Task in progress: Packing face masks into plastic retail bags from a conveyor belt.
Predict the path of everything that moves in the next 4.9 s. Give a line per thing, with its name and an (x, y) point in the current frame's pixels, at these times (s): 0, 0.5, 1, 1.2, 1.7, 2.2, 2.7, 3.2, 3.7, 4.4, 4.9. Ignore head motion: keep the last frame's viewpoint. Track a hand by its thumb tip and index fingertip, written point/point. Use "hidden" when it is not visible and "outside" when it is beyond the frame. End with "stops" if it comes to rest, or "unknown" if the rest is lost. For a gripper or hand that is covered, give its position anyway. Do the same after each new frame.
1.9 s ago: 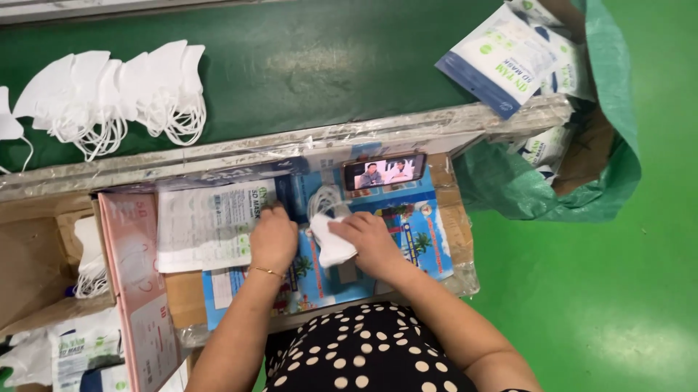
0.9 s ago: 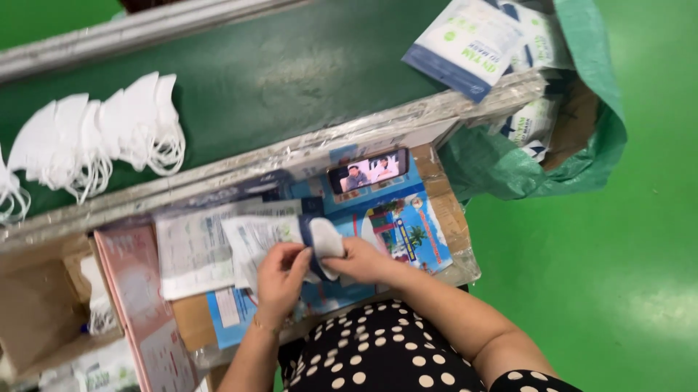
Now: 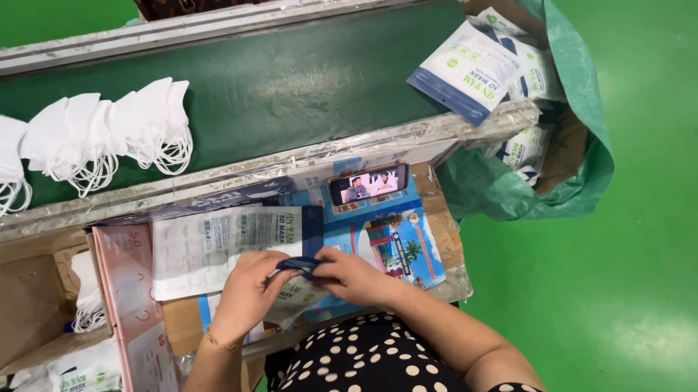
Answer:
stack of white masks: (153, 122) (153, 122) (153, 122) (153, 122) (153, 122) (145, 113) (265, 221) (307, 252) (311, 256) (298, 263) (316, 242)
white and blue mask bag: (290, 290) (304, 294) (297, 280) (304, 226) (431, 91) stops
white and blue mask bag: (267, 235) (267, 235) (267, 235) (267, 235) (217, 244) (187, 259) (187, 259) (187, 259) (187, 259) (212, 253) (248, 249)
left hand: (291, 275)/(292, 265) (304, 280)/(302, 272) (299, 264)/(295, 262) (257, 238)/(237, 216) (285, 256)/(274, 233) (199, 140)/(146, 94) (257, 236)/(261, 210) (306, 283)/(299, 222) (299, 275)/(298, 233) (253, 239)/(245, 241) (291, 256)/(281, 262)
right hand: (319, 288)/(312, 276) (317, 281)/(313, 274) (326, 274)/(334, 270) (365, 227)/(363, 225) (345, 232)/(338, 227) (327, 247)/(327, 243) (341, 236)/(320, 206) (321, 264)/(315, 228) (325, 264)/(314, 250) (321, 279)/(309, 265) (312, 251)/(312, 245)

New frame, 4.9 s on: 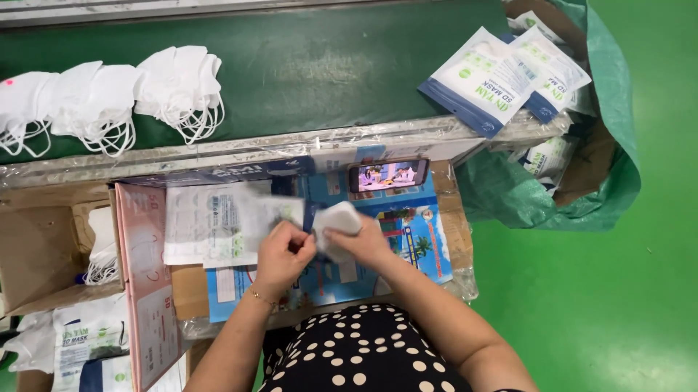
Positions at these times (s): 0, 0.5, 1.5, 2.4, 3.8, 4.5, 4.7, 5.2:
stack of white masks: (336, 225) (330, 238) hidden hidden hidden hidden hidden hidden
stack of white masks: (179, 87) (179, 87) (179, 87) (179, 87) (182, 68) (333, 231) (330, 239) (325, 240)
white and blue mask bag: (277, 220) (317, 242) (323, 263) (327, 267) (515, 76) stops
left hand: (309, 236)/(299, 241) (304, 230)/(302, 210) (316, 254)/(316, 247) (313, 259)/(311, 252) (184, 90)/(176, 90) (323, 257)/(317, 206) (319, 251)/(323, 212) (314, 250)/(311, 211)
right hand: (330, 234)/(330, 229) (325, 259)/(318, 244) (326, 257)/(325, 251) (323, 265)/(322, 253) (369, 218)/(361, 208) (342, 252)/(345, 219) (338, 256)/(336, 224) (333, 261)/(337, 224)

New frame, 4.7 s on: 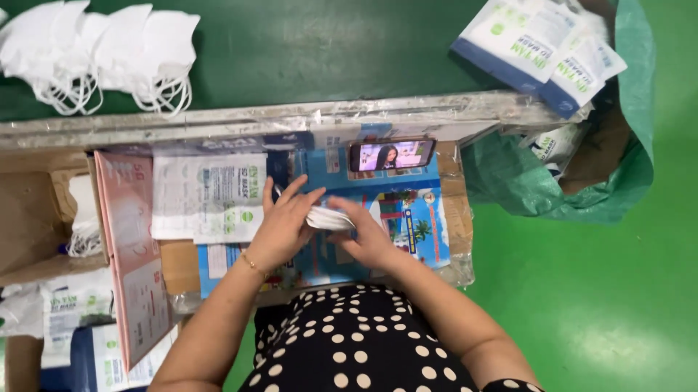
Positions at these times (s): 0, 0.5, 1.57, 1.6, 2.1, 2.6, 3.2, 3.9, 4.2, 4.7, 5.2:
stack of white masks: (328, 218) (323, 219) (321, 226) (319, 234) (343, 196) (321, 232) hidden hidden hidden hidden hidden
stack of white masks: (146, 54) (146, 54) (146, 54) (146, 54) (146, 54) (146, 54) (146, 54) (146, 54) (146, 54) (167, 40) (315, 204)
white and blue mask bag: (238, 198) (238, 198) (234, 197) (234, 198) (278, 194) (299, 240) (293, 248) (302, 257) (297, 245) (544, 32) (544, 32)
left hand: (316, 230)/(322, 190) (311, 228)/(310, 188) (270, 197)/(261, 200) (270, 198)/(260, 202) (304, 224)/(293, 228) (296, 220)/(293, 210) (298, 230)/(296, 220) (307, 242)/(303, 238) (282, 209)/(280, 201) (177, 65)/(160, 35) (301, 225)/(291, 183)
right hand: (334, 236)/(335, 204) (330, 240)/(337, 203) (339, 249)/(327, 231) (335, 254)/(325, 237) (328, 203)/(335, 193) (318, 255)/(312, 244) (322, 253)/(320, 242) (322, 247)/(324, 243) (345, 230)/(345, 225) (386, 197)/(379, 185) (338, 222)/(341, 204)

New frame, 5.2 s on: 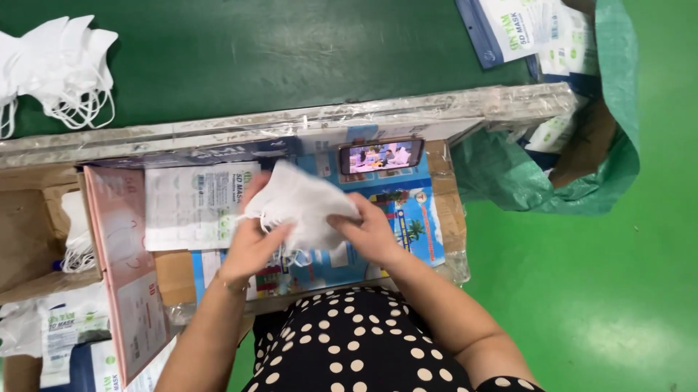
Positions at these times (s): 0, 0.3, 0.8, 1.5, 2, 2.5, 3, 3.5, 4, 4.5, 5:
stack of white masks: (301, 209) (316, 223) (323, 220) (318, 216) (316, 223) (441, 254) (314, 241) (330, 207) (326, 217) hidden hidden
white and blue mask bag: (224, 205) (224, 205) (224, 205) (224, 205) (224, 205) (227, 203) (225, 205) (255, 225) (292, 227) (294, 245) (301, 264)
left hand: (292, 229)/(280, 188) (309, 252)/(298, 195) (315, 246)/(316, 199) (314, 241)/(305, 186) (305, 231)/(309, 190) (273, 213)/(261, 186) (267, 201)/(259, 204) (309, 229)/(299, 232) (304, 225)/(290, 207) (278, 213)/(273, 212) (305, 246)/(303, 236)
right hand: (331, 224)/(333, 206) (319, 234)/(316, 207) (327, 230)/(321, 208) (323, 239)/(324, 193) (318, 243)/(314, 213) (406, 213)/(383, 227) (334, 252)/(325, 234) (323, 220)/(323, 209) (323, 237)/(316, 230) (311, 258)/(305, 225) (320, 250)/(314, 228)

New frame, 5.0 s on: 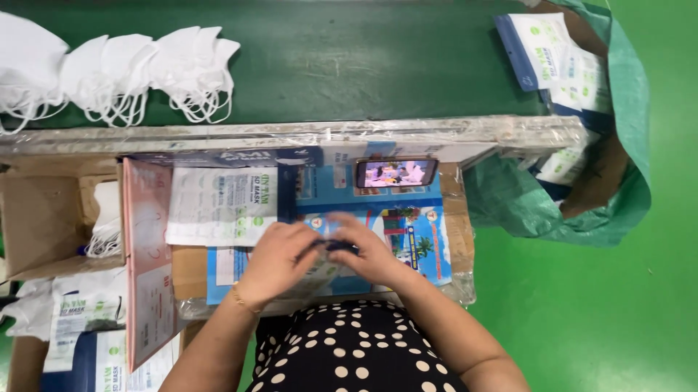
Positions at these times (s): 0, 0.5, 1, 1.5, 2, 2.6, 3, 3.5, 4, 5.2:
stack of white masks: (194, 69) (194, 69) (193, 63) (327, 203) (338, 224) (335, 227) (407, 285) (326, 233) (328, 228) hidden
white and blue mask bag: (316, 266) (314, 267) (503, 69) stops
white and blue mask bag: (242, 205) (242, 205) (242, 205) (242, 205) (242, 205) (242, 205) (238, 207) (235, 210) (292, 200) (312, 261)
left hand: (319, 250)/(317, 241) (313, 246)/(310, 241) (230, 97)/(181, 42) (314, 220)/(312, 192) (327, 242)/(327, 198) (326, 251)/(333, 203) (288, 217)/(277, 194) (281, 207)/(274, 198) (323, 233)/(311, 226) (318, 242)/(315, 234)
right hand: (332, 257)/(328, 234) (335, 257)/(341, 256) (377, 210)/(369, 196) (346, 223)/(354, 188) (331, 251)/(337, 204) (329, 258)/(328, 216) (407, 246)/(380, 240) (339, 247)/(329, 220) (334, 235)/(336, 218) (330, 257)/(325, 237)

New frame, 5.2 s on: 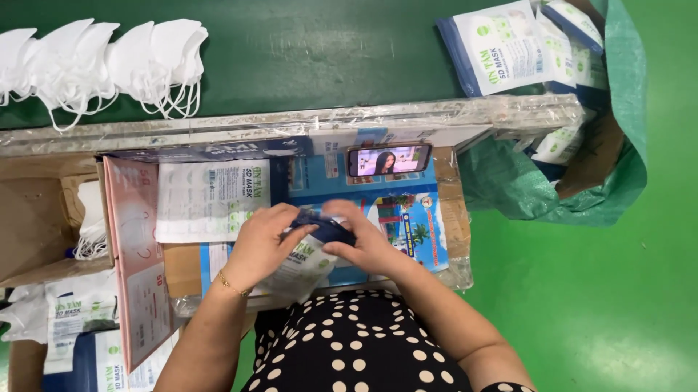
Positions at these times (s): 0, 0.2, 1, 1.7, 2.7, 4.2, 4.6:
stack of white masks: (159, 63) (159, 63) (171, 29) (360, 211) (341, 232) (353, 206) hidden
white and blue mask bag: (303, 255) (307, 260) (447, 47) stops
white and blue mask bag: (227, 200) (227, 200) (227, 200) (227, 200) (224, 196) (287, 208) (316, 246)
left hand: (312, 234)/(309, 225) (318, 240)/(316, 235) (171, 57)/(159, 37) (312, 242)/(308, 183) (280, 205)/(277, 180) (323, 227)/(314, 228) (317, 218)/(316, 214)
right hand: (324, 248)/(319, 228) (326, 239)/(323, 231) (357, 215)/(348, 202) (336, 233)/(338, 199) (363, 250)/(350, 238) (333, 221)/(334, 211) (337, 255)/(324, 246)

